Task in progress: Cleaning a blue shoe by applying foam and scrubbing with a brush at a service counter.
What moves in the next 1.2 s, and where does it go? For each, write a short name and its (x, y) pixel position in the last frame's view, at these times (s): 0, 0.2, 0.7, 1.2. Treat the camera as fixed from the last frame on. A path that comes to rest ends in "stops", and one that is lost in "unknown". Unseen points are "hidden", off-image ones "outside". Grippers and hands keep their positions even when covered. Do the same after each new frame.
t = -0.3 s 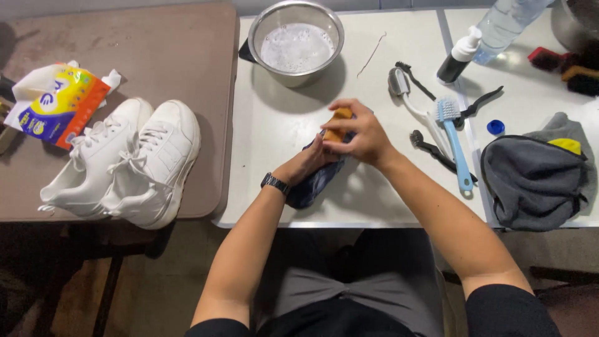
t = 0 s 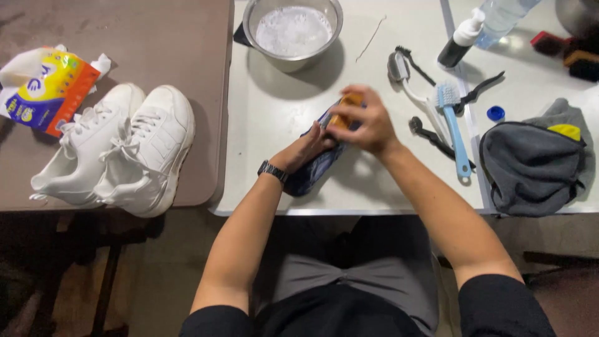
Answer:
orange wooden scrub brush: (346, 112) (342, 131) stops

